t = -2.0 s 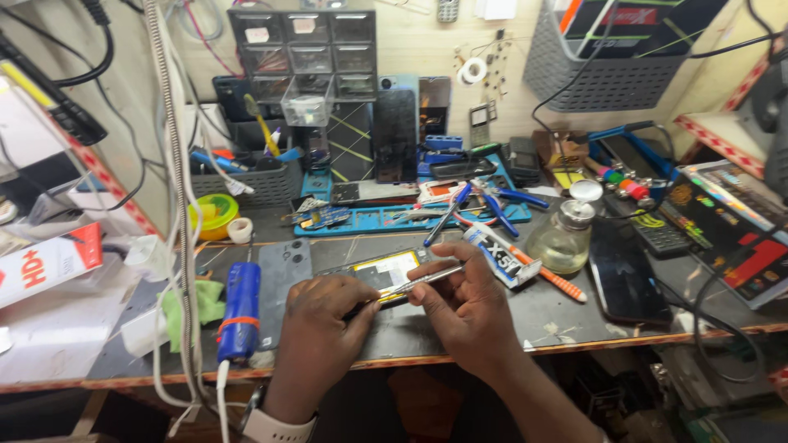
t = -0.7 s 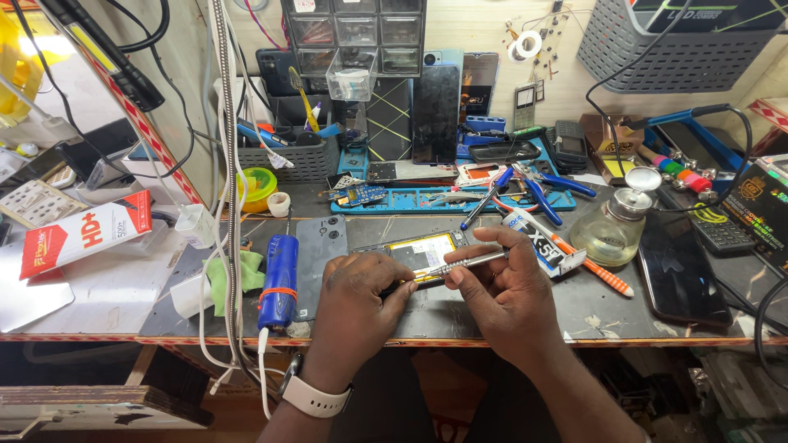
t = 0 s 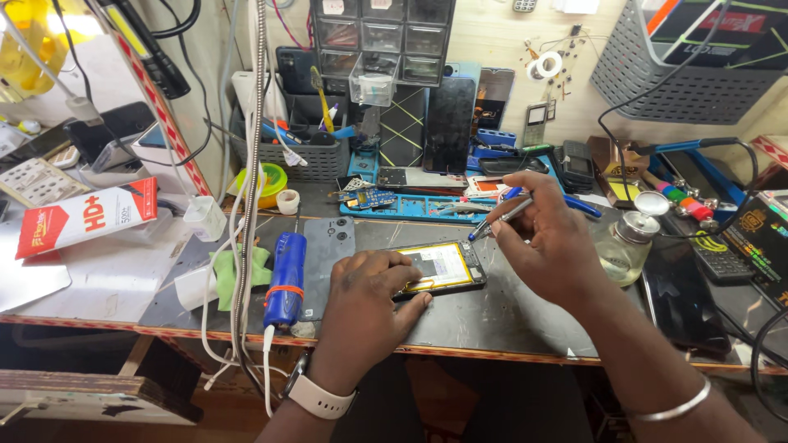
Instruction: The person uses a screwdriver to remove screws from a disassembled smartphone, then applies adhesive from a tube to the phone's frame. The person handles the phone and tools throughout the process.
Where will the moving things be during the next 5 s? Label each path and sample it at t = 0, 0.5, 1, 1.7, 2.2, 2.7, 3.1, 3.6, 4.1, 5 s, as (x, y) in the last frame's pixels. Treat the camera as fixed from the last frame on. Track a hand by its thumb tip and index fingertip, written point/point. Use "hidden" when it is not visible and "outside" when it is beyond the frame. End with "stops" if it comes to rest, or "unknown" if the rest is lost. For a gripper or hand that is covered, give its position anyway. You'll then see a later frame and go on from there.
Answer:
silver precision screwdriver: (506, 217) (492, 217) (479, 217) (472, 212) (472, 213) (469, 213) (465, 198) (468, 200) (471, 198) (476, 268)
right hand: (498, 230)/(511, 186) (485, 225)/(494, 182) (469, 222)/(466, 181) (464, 221)/(461, 185) (464, 219)/(466, 180) (466, 221)/(464, 187) (457, 205)/(461, 175) (463, 205)/(473, 179) (465, 206)/(474, 181) (474, 274)/(487, 244)

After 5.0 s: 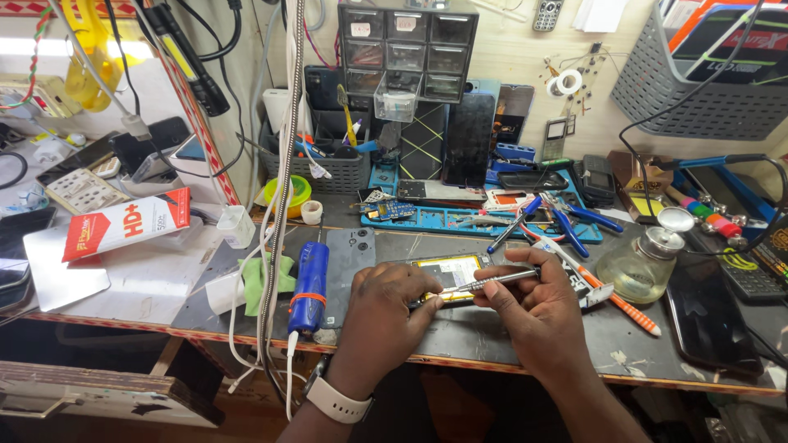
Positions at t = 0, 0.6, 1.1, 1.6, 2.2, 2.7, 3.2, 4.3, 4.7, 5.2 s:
silver precision screwdriver: (495, 281) (494, 283) (535, 253) (523, 235) (513, 237) (507, 233) (507, 234) (492, 208) (479, 213) (502, 275)
right hand: (493, 286)/(506, 257) (491, 290)/(504, 261) (524, 263)/(551, 218) (514, 245)/(525, 197) (505, 247)/(511, 201) (500, 248)/(498, 206) (495, 248)/(498, 202) (488, 213)/(496, 189) (474, 216)/(479, 195) (503, 276)/(511, 253)

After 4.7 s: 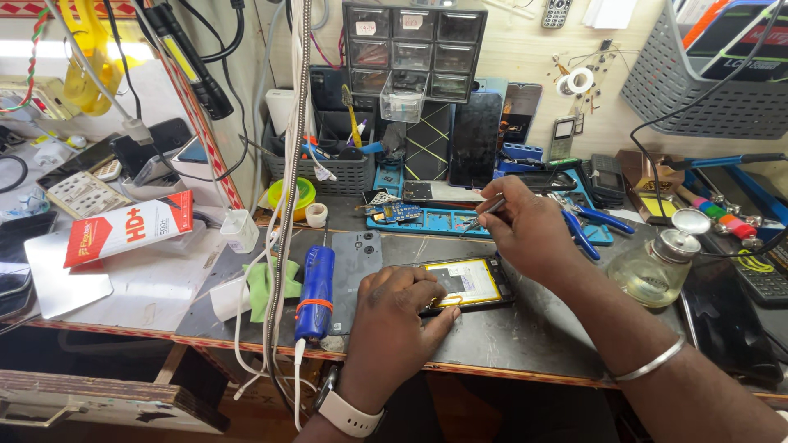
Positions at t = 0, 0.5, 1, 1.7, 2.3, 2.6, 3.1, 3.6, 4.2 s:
silver precision screwdriver: (486, 214) (511, 278) (503, 283) (501, 285) (550, 223) (532, 225) (540, 229) (459, 240) (500, 233)
left hand: (457, 313)/(442, 299) (454, 308)/(440, 285) (446, 306)/(441, 301) (448, 308)/(441, 299) (449, 311)/(433, 282) (346, 267)/(349, 233) (348, 277)/(363, 237) (334, 282)/(347, 228) (345, 275)/(358, 231)
right hand: (481, 217)/(487, 196) (512, 279)/(520, 256) (510, 286)/(519, 261) (506, 291)/(516, 263) (546, 228)/(571, 179) (528, 229)/(550, 177) (535, 233)/(555, 184) (458, 250)/(464, 204) (495, 235)/(504, 191)

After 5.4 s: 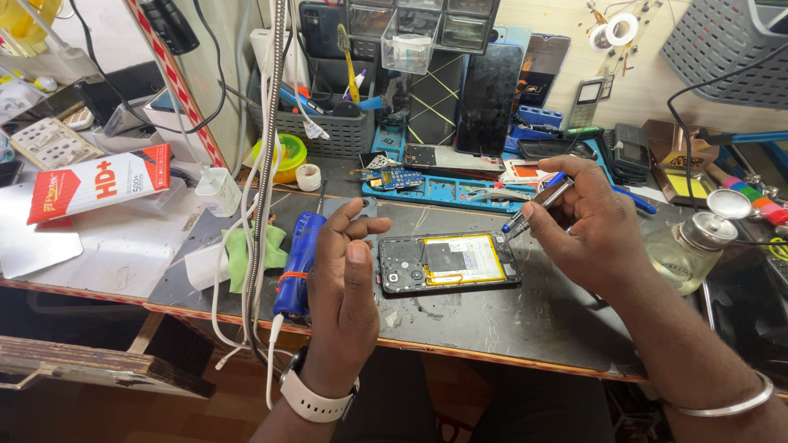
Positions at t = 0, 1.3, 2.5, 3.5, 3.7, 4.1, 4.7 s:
silver precision screwdriver: (538, 210) (538, 211) (523, 216) (522, 210) (520, 212) (517, 212) (459, 178)
left hand: (353, 246)/(359, 203) (356, 247)/(361, 205) (358, 248)/(363, 206) (391, 246)/(393, 218) stops
right hand: (530, 212)/(545, 168) (527, 208)/(548, 169) (516, 226)/(521, 175) (506, 229)/(511, 169) (506, 228)/(514, 179) (509, 229)/(505, 179) (456, 186)/(463, 162)

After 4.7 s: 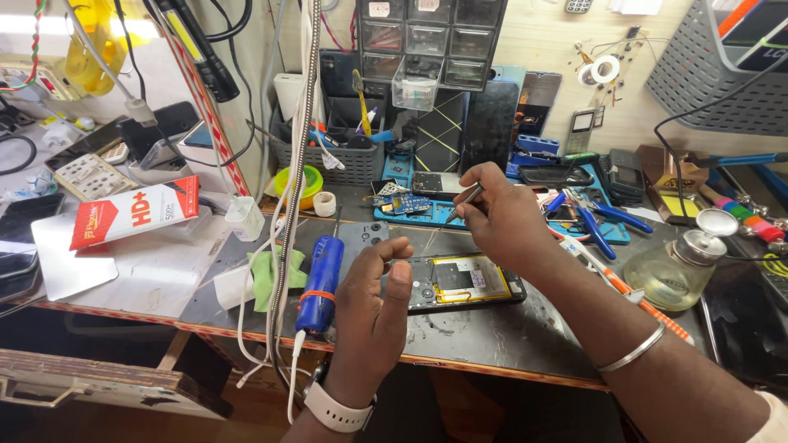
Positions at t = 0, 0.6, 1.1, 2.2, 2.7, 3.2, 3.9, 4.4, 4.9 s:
silver precision screwdriver: (464, 202) (527, 273) (516, 288) (535, 228) (522, 226) (521, 218) (528, 214) (502, 192) (501, 196)
left hand: (402, 264)/(404, 243) (454, 303)/(445, 280) (457, 308)/(452, 301) (461, 316)/(447, 281) stops
right hand: (461, 210)/(467, 187) (526, 272)/(539, 250) (522, 290)/(534, 268) (537, 227)/(548, 182) (517, 228)/(517, 185) (517, 225)/(512, 173) (516, 222)/(521, 173) (484, 211)/(497, 170) (491, 208)/(510, 172)

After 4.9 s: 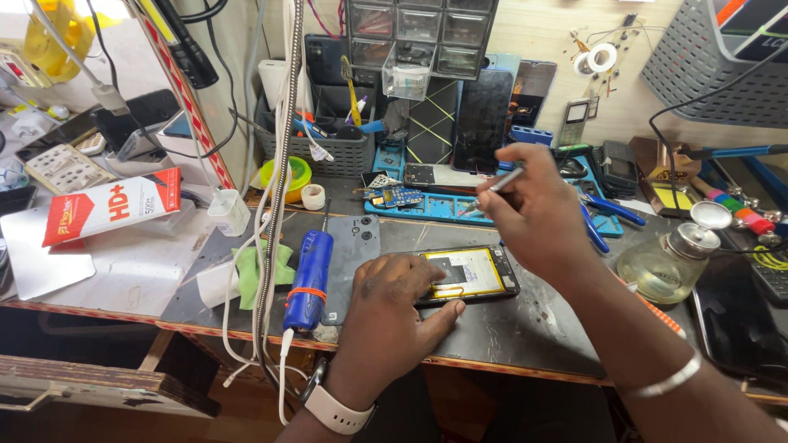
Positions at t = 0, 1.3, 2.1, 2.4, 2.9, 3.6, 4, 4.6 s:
silver precision screwdriver: (495, 188) (511, 274) (515, 273) (515, 274) (534, 261) (542, 237) (528, 240) (522, 234)
right hand: (484, 201)/(503, 163) (505, 284)/(530, 247) (508, 282)/(533, 247) (508, 283)/(534, 247) (528, 268)/(563, 224) (532, 251)/(550, 192) (514, 257)/(522, 205) (514, 250)/(510, 191)

